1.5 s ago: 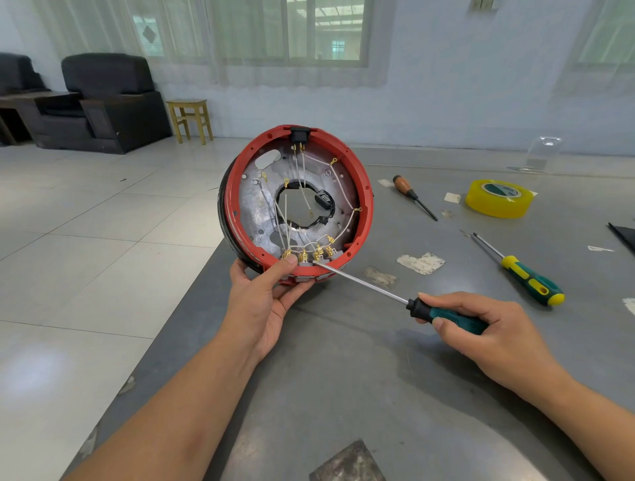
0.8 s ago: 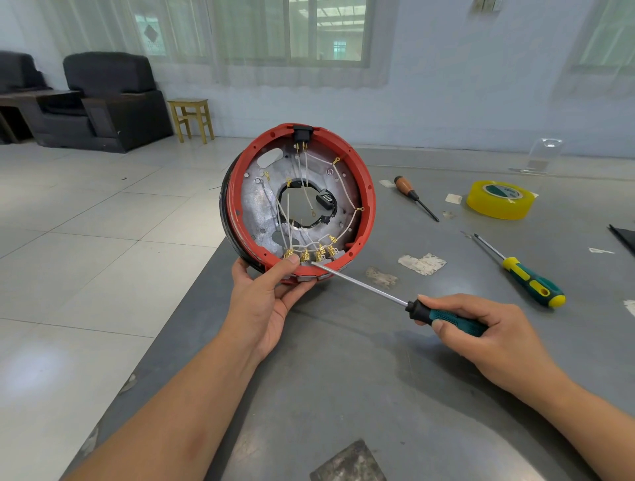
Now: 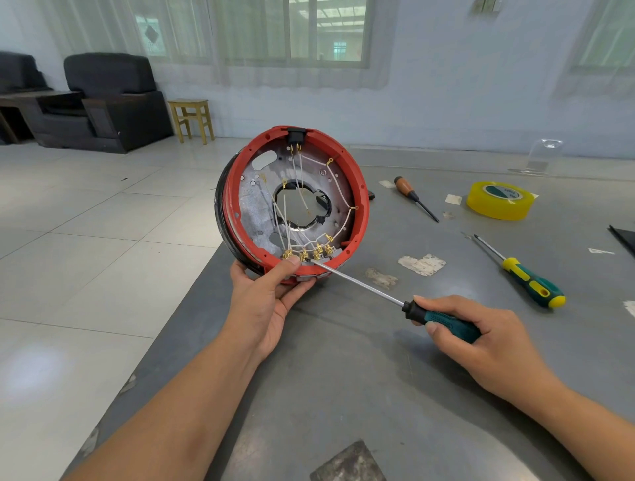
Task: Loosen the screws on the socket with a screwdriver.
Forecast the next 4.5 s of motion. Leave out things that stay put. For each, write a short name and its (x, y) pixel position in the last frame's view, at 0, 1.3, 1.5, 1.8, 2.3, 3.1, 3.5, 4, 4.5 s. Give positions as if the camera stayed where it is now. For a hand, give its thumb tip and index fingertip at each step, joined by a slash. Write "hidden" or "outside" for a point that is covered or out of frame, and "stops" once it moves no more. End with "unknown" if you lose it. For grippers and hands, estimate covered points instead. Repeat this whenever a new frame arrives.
round red and black cooker base: (293, 203) (301, 205) (308, 205) (313, 204) (312, 204) (304, 203) stops
left hand: (299, 262)/(270, 251) (295, 250)/(273, 249) (288, 250)/(275, 248) (297, 260)/(286, 251) (299, 265)/(270, 243) (298, 265)/(266, 245) (296, 262)/(264, 244) stops

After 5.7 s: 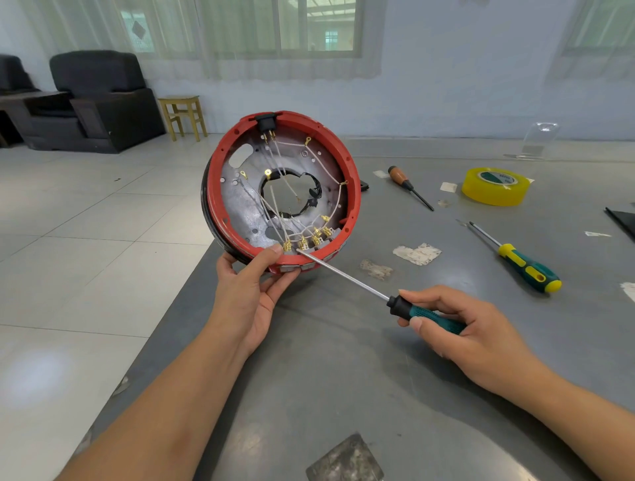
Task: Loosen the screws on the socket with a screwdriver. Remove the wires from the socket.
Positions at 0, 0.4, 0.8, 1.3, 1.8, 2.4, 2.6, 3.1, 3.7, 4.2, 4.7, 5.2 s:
round red and black cooker base: (282, 191) (279, 195) (282, 194) (287, 193) (293, 193) (304, 195) (308, 196) (296, 197) (288, 198) (286, 200) (305, 206) (314, 215)
teal and black screwdriver: (399, 306) (398, 307) (402, 306) (405, 304) (409, 304) (413, 302) (415, 303) (407, 306) (397, 304) (458, 258) (468, 265) (471, 264)
left hand: (280, 248)/(253, 240) (279, 248)/(253, 244) (283, 251)/(254, 243) (284, 252)/(255, 241) (285, 252)/(258, 238) (287, 252)/(265, 235) (290, 254)/(265, 235) (286, 252)/(262, 241) (285, 248)/(257, 245) (280, 244)/(253, 244) (291, 244)/(267, 241) (287, 237)/(284, 249)
right hand: (413, 320)/(400, 294) (412, 321)/(400, 299) (417, 320)/(403, 293) (421, 320)/(406, 297) (425, 317)/(411, 292) (428, 317)/(414, 296) (430, 317)/(415, 295) (421, 316)/(409, 293) (413, 315)/(402, 296) (464, 271)/(464, 250) (474, 275)/(481, 272) (354, 275)/(378, 214)

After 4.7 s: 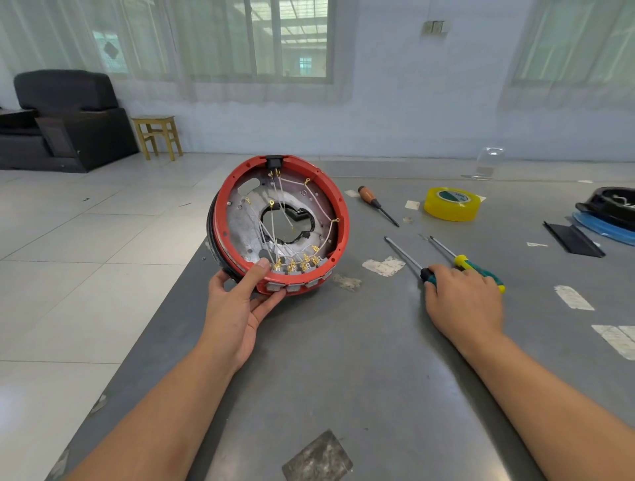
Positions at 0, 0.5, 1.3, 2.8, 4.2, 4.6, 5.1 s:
round red and black cooker base: (279, 225) (288, 233) (305, 279) (305, 278) (306, 324) stops
white wire with brass terminals: (292, 258) hidden hidden (311, 251) (299, 233) (302, 235) (374, 200)
left hand: (266, 260)/(244, 259) (262, 254)/(261, 265) (268, 266)/(250, 296) (293, 298)/(277, 293) (292, 244)/(290, 247) (291, 238)/(291, 242) (334, 256)/(329, 233)
right hand: (433, 283)/(439, 280) (325, 286)/(345, 231) (332, 320)/(345, 278) (319, 254)/(322, 259) (322, 238)/(319, 236) (320, 247)/(320, 247) (391, 212)/(391, 214)

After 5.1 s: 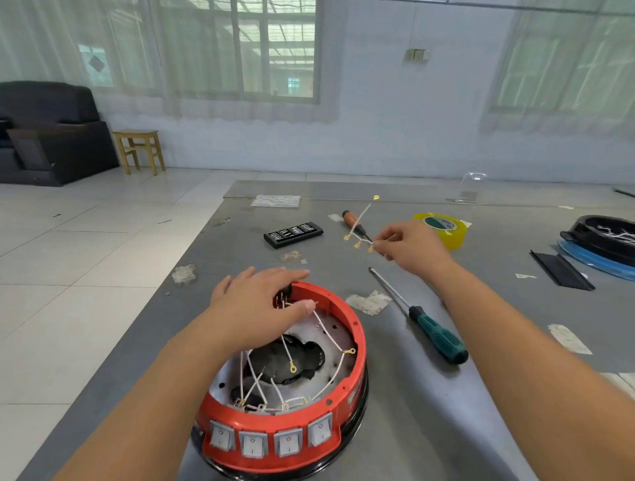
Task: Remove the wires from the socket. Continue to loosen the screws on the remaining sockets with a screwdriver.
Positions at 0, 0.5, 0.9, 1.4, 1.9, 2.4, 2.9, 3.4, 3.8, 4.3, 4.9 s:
round red and black cooker base: (281, 380) (291, 356) (292, 353) (294, 359) (292, 356) (291, 357) (287, 356) (280, 333) (275, 287) (284, 253) (266, 249)
white wire with brass terminals: (357, 234) (357, 246) (371, 239) (368, 250) (365, 245) (377, 246) (387, 251) stops
small orange-handled screwdriver: (358, 228) (358, 228) (358, 228) (383, 219) (409, 223) stops
left hand: (313, 298)/(308, 270) (325, 293)/(324, 266) (323, 293)/(323, 264) (325, 294)/(323, 266) (323, 293)/(322, 266) (322, 290)/(322, 266) (257, 274)/(259, 262) (215, 317)/(218, 293) (209, 271)/(199, 247) (253, 287)/(208, 283) (278, 322)/(272, 301)
right hand: (376, 245)/(376, 247) (374, 247)/(372, 248) (388, 240)/(386, 242) (384, 249)/(382, 250) (361, 254)/(364, 257) (374, 251)/(374, 243) (346, 278)/(344, 282) (356, 283)/(335, 287) (332, 295)/(334, 286) (325, 292)/(335, 267) (315, 291)/(319, 267)

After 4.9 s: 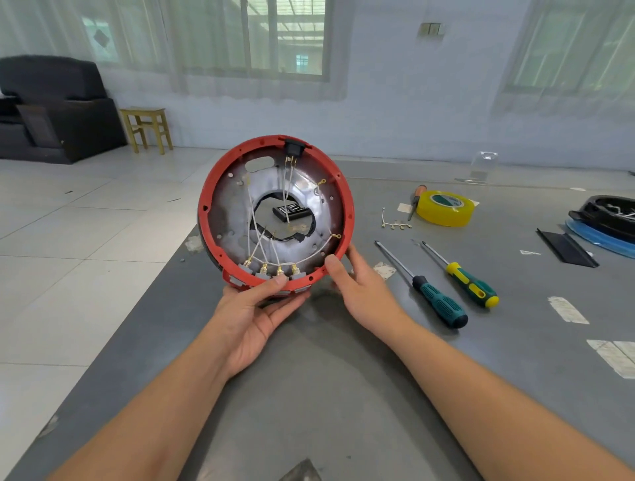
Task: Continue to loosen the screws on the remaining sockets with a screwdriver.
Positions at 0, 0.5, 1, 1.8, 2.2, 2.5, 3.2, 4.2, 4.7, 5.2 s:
round red and black cooker base: (276, 215) (261, 214) (239, 210) (225, 211) (228, 211) (227, 210) (239, 208) (247, 210) (241, 208) (219, 210)
teal and black screwdriver: (420, 284) (420, 281) (379, 252) (331, 239) (318, 227) (327, 207) (325, 220) (321, 223) (323, 239) (313, 254)
left hand: (287, 283)/(281, 266) (279, 284)/(246, 261) (262, 278)/(230, 257) (244, 272)/(205, 252) (245, 274)/(204, 250) (243, 273)/(205, 253) (248, 278)/(205, 250) (251, 279)/(203, 244) (248, 277)/(198, 244) (239, 274)/(191, 251)
right hand: (323, 255)/(327, 235) (416, 294)/(412, 272) (383, 271)/(384, 234) (356, 229)/(376, 208) (331, 208)/(363, 185) (347, 186)/(376, 158) (343, 197)/(366, 173) (338, 198)/(362, 173) (344, 221)/(372, 200) (332, 251)/(365, 230)

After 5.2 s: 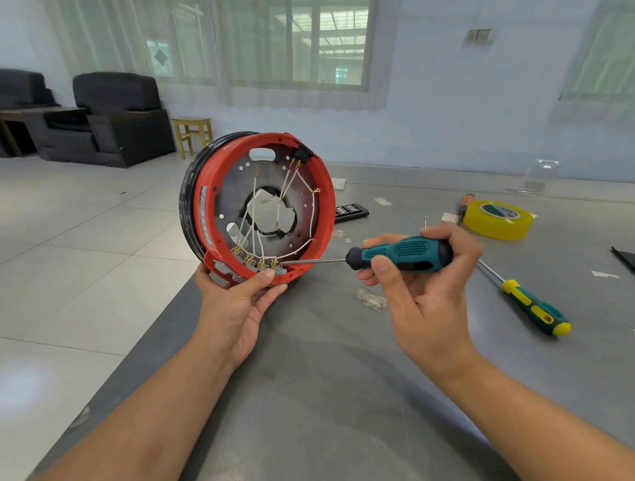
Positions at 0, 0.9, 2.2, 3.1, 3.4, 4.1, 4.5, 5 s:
round red and black cooker base: (258, 209) (284, 210) (265, 210) (252, 209) (251, 209) (286, 214) (302, 218) (310, 219)
teal and black screwdriver: (357, 259) (374, 242) (364, 255) (429, 239) (442, 257) (417, 294) stops
left hand: (274, 276)/(228, 249) (290, 287)/(249, 256) (282, 285)/(242, 257) (275, 278)/(235, 259) (274, 278)/(235, 260) (288, 283)/(265, 256) (297, 294)/(272, 258) (300, 299)/(274, 256)
right hand: (380, 256)/(421, 233) (404, 223)/(441, 200) (391, 245)/(435, 223) (467, 224)/(506, 217) (471, 246)/(509, 234) (423, 304)/(429, 284) (333, 281)/(333, 275) (318, 266)/(315, 268)

